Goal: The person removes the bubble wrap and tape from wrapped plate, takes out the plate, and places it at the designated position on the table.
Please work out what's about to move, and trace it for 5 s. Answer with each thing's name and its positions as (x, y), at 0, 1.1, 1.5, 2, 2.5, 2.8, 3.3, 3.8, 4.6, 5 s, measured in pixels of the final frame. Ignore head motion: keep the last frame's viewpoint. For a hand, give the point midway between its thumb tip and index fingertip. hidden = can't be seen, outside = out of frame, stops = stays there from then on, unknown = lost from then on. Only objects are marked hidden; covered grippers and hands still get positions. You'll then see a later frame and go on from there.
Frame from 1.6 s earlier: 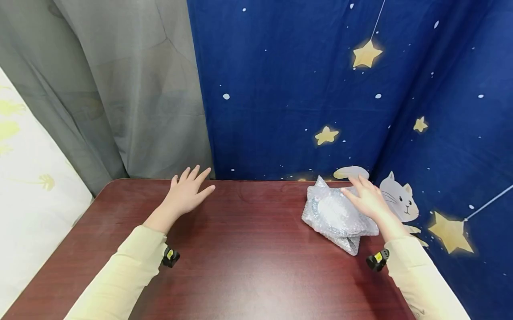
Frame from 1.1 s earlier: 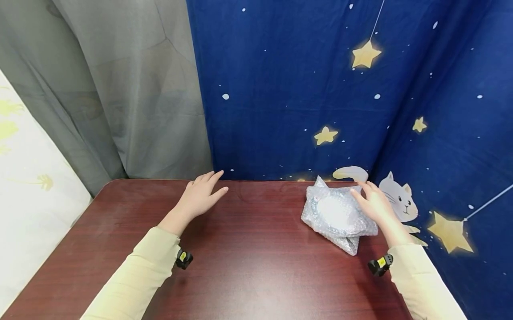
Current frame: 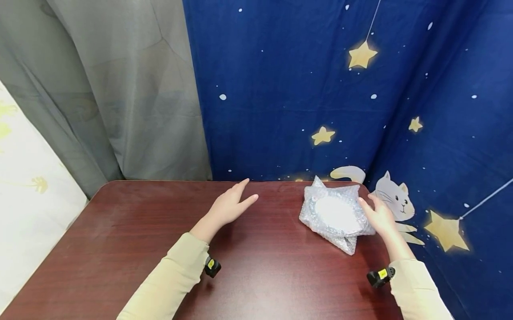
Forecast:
left hand: (248, 188) (272, 191) (285, 199) (297, 206) (303, 210) (306, 212) (309, 212) (309, 212) (309, 209) (308, 206)
right hand: (363, 198) (373, 203) (372, 207) (369, 210) (367, 211) (366, 212) (365, 212) (365, 211) (366, 208) (367, 206)

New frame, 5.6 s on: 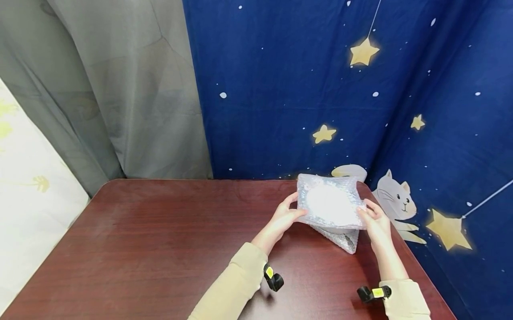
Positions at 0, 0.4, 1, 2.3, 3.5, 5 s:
white plate with green lettered rim: (328, 203) (319, 202) (306, 203) (273, 207) (256, 219) (254, 219)
clear bubble wrap sheet: (329, 202) (321, 201) (307, 202) (275, 206) (256, 218) (254, 218)
left hand: (300, 202) (291, 201) (276, 202) (241, 208) (224, 220) (223, 219)
right hand: (358, 204) (348, 204) (335, 204) (299, 208) (280, 219) (275, 221)

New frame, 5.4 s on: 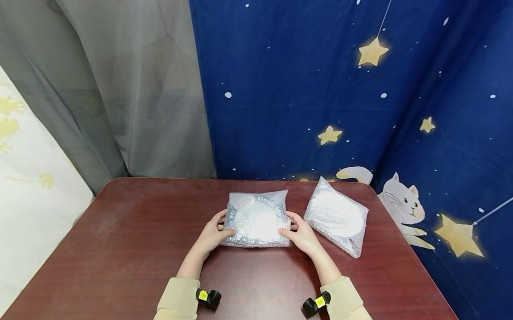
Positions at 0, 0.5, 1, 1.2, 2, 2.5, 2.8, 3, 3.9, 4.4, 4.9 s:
right hand: (278, 221) (273, 217) (259, 221) (254, 223) (243, 231) (242, 232) (243, 234) (243, 235) (245, 235) (247, 233) (246, 223)

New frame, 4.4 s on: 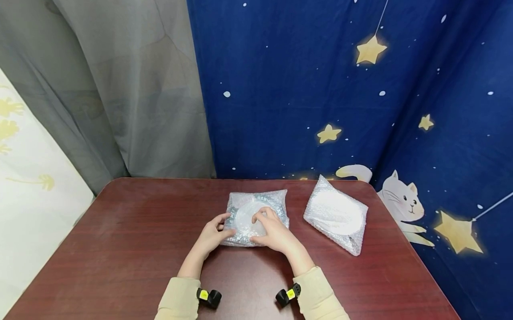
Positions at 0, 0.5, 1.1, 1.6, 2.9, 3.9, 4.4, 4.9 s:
right hand: (247, 232) (246, 222) (259, 212) (269, 205) (275, 217) (254, 241) (254, 243) (262, 233)

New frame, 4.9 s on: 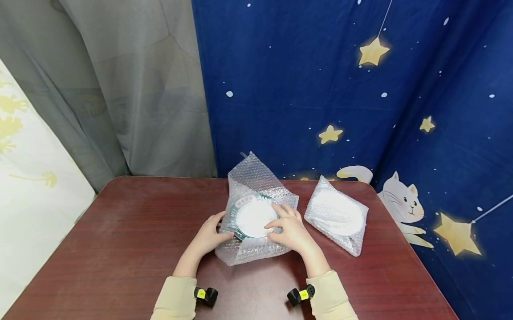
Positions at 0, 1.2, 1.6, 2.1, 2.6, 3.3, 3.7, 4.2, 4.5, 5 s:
left hand: (225, 223) (205, 215) (198, 213) (187, 217) (186, 219) (194, 223) (197, 225) (200, 227) (203, 227) (210, 228)
right hand: (262, 233) (285, 223) (295, 227) (295, 231) (284, 240) (280, 244) (280, 243) (279, 241) (279, 239) (281, 237)

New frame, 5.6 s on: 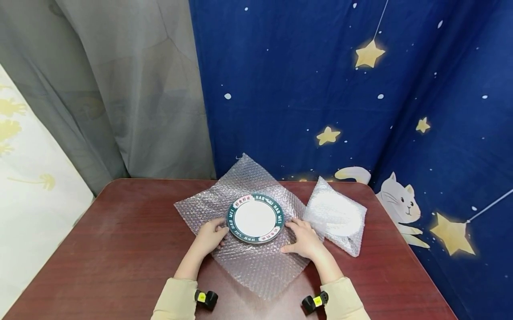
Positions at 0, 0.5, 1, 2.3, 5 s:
white plate with green lettered rim: (256, 219) (255, 218) (255, 218) (253, 217) (185, 198)
left hand: (222, 224) (228, 226) (228, 226) (226, 225) (159, 214)

